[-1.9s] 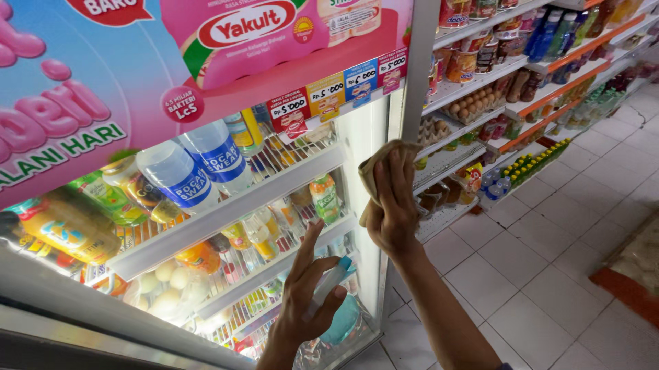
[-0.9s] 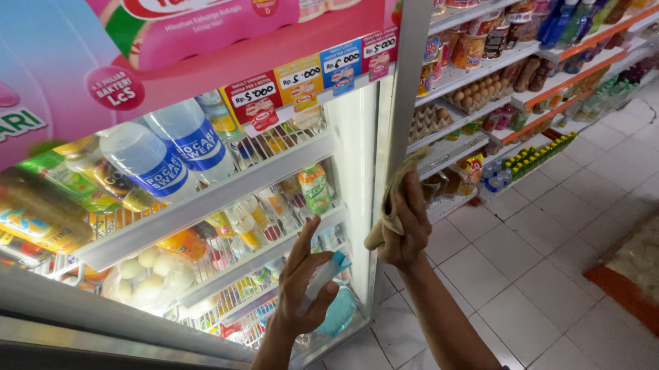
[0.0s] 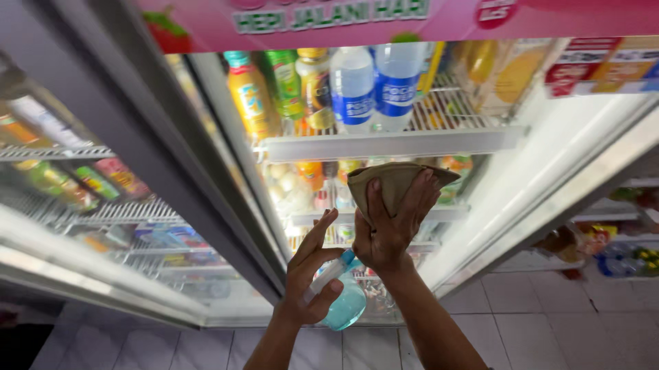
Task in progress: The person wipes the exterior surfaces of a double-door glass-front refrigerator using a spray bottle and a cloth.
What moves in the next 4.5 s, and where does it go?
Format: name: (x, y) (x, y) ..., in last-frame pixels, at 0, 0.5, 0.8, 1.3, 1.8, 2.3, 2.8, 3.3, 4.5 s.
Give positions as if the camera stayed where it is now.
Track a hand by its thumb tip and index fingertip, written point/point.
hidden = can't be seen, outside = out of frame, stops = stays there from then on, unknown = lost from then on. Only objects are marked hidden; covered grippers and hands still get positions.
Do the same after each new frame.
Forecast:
olive-brown cleaning cloth: (397, 184) (250, 199) (262, 211) (262, 208) (282, 194) (283, 207) (315, 209) (439, 221) (603, 256)
turquoise spray bottle: (340, 293) (213, 304) (211, 308) (221, 312) (217, 313) (226, 314) (282, 312) (394, 319) (515, 331)
left hand: (341, 281)/(345, 254) (183, 293)/(208, 264) (188, 287)/(212, 258) (202, 290)/(224, 265) (190, 291)/(223, 267) (205, 294)/(233, 272) (272, 293)/(290, 267) (398, 305)/(401, 279) (526, 326)/(530, 308)
right hand: (359, 208)/(370, 181) (232, 227)/(219, 202) (260, 246)/(259, 212) (244, 232)/(231, 214) (250, 229)/(262, 199) (246, 239)/(256, 208) (298, 232)/(293, 214) (416, 244)/(420, 224) (557, 265)/(602, 247)

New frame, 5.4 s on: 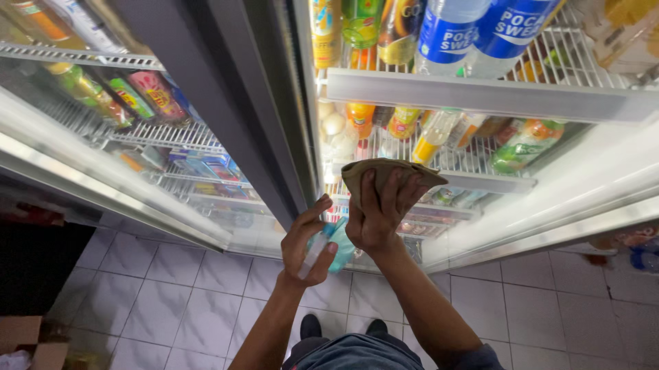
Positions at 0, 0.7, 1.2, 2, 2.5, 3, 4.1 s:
olive-brown cleaning cloth: (389, 178) (340, 186) (341, 191) (355, 189) (421, 205) (606, 240) (560, 252)
turquoise spray bottle: (332, 247) (278, 254) (273, 262) (305, 268) (385, 280) (467, 299) (517, 310)
left hand: (334, 239)/(329, 224) (284, 231)/(284, 220) (288, 244)/(289, 230) (305, 256)/(308, 242) (396, 271)/(396, 253) (480, 287)/(483, 270) (531, 298)/(531, 280)
right hand: (356, 196)/(368, 170) (331, 217)/(338, 180) (330, 207)/(324, 189) (328, 205)/(329, 187) (409, 216)/(407, 204) (568, 244)/(601, 231) (541, 265)/(553, 251)

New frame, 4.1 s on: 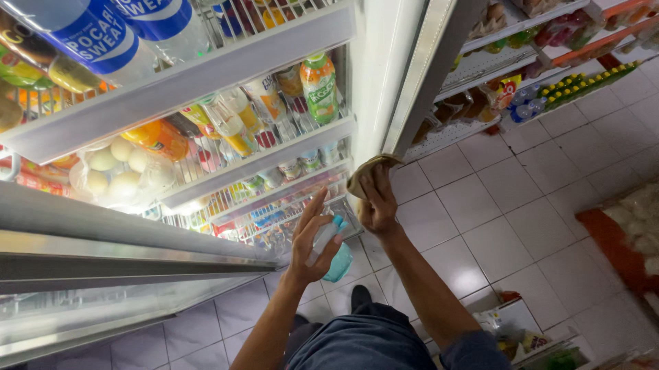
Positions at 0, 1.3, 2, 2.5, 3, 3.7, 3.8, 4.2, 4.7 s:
olive-brown cleaning cloth: (372, 172) (188, 237) (160, 232) (185, 246) (184, 248) (287, 217) (313, 206) (379, 188) (366, 189)
turquoise spray bottle: (333, 252) (151, 333) (127, 354) (142, 352) (163, 346) (271, 301) (286, 296) (325, 279) (341, 280)
left hand: (340, 234)/(335, 219) (147, 313)/(140, 301) (125, 329)/(124, 317) (142, 332)/(139, 317) (163, 327)/(159, 310) (280, 284)/(276, 267) (295, 278)/(293, 264) (334, 262)/(331, 246) (347, 261)/(344, 246)
right hand: (366, 190)/(364, 175) (185, 256)/(164, 248) (149, 256)/(134, 240) (174, 274)/(163, 259) (175, 266)/(156, 262) (283, 229)/(272, 222) (308, 219)/(298, 212) (365, 200)/(369, 190) (365, 210)/(364, 195)

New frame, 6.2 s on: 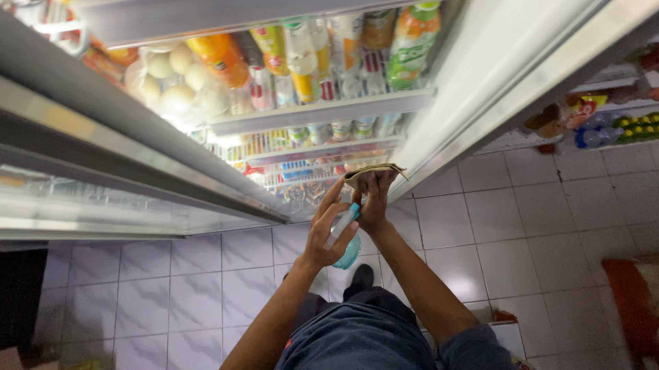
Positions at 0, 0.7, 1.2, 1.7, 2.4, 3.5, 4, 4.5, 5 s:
olive-brown cleaning cloth: (373, 174) (248, 180) (255, 185) (267, 192) (251, 183) (321, 195) (444, 190) (442, 202) (434, 196)
turquoise spray bottle: (345, 238) (209, 251) (202, 253) (204, 257) (201, 254) (285, 259) (362, 247) (382, 242) (386, 232)
left hand: (354, 222)/(352, 209) (212, 235)/(210, 223) (205, 235)/(204, 223) (211, 239)/(211, 226) (206, 240)/(204, 226) (296, 244)/(297, 228) (376, 237)/(377, 222) (392, 236)/(396, 222) (394, 233)/(398, 221)
right hand: (354, 191)/(372, 175) (242, 196)/(233, 183) (256, 197)/(240, 187) (270, 204)/(253, 196) (238, 198)/(232, 185) (328, 197)/(313, 191) (434, 191)/(453, 182) (430, 207)/(448, 198) (418, 197)/(434, 190)

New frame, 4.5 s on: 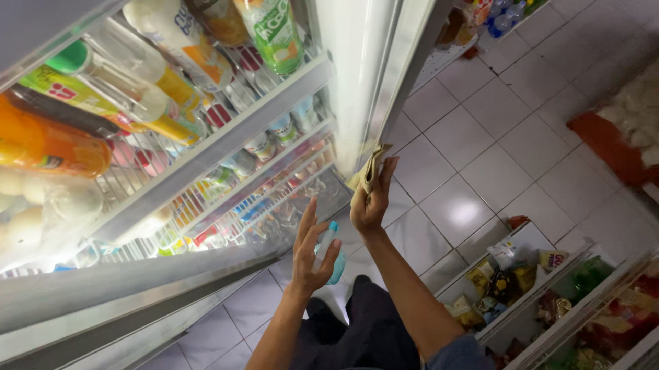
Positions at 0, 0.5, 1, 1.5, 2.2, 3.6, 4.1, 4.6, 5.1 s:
olive-brown cleaning cloth: (371, 169) (362, 168) (358, 193) (358, 198) (335, 205) (211, 277) (309, 213) (370, 185) (344, 210)
turquoise spray bottle: (331, 254) (336, 236) (336, 238) (339, 249) (300, 290) (258, 320) (309, 284) (341, 260) (321, 275)
left hand: (338, 240)/(333, 223) (344, 232)/(341, 217) (341, 236)/(342, 224) (344, 245)/(343, 235) (306, 274)/(304, 261) (260, 309)/(251, 299) (318, 272)/(313, 261) (352, 250)/(348, 239) (327, 265)/(323, 252)
right hand: (363, 181)/(373, 161) (349, 178)/(358, 161) (349, 199)/(355, 190) (348, 203)/(355, 195) (317, 214)/(324, 200) (224, 279)/(205, 286) (316, 221)/(308, 215) (362, 192)/(369, 186) (334, 219)/(341, 210)

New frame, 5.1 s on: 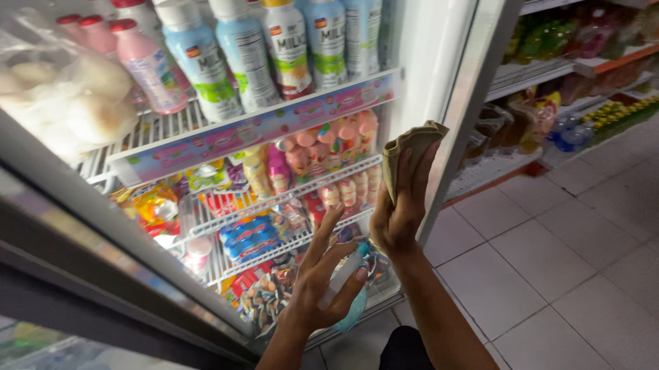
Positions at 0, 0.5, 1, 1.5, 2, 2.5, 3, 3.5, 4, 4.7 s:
olive-brown cleaning cloth: (410, 152) (239, 204) (187, 272) (168, 275) (328, 212) (442, 185) (442, 181) (324, 229) (206, 288) (204, 278)
turquoise spray bottle: (348, 291) (232, 352) outside outside (309, 325) (382, 289) (376, 297) (283, 351) outside outside
left hand: (363, 270)/(358, 244) (234, 330)/(225, 304) outside/(179, 346) outside/(185, 346) (321, 306)/(315, 285) (397, 281)/(393, 261) (392, 287)/(387, 267) (289, 331)/(284, 311) outside/(191, 360) outside/(203, 361)
right hand: (387, 178)/(405, 148) (244, 238)/(229, 208) (208, 284)/(171, 283) (173, 300)/(143, 289) (324, 234)/(319, 213) (422, 202)/(432, 180) (421, 202)/(439, 177) (304, 255)/(310, 233) (207, 308)/(186, 300) (198, 309)/(181, 296)

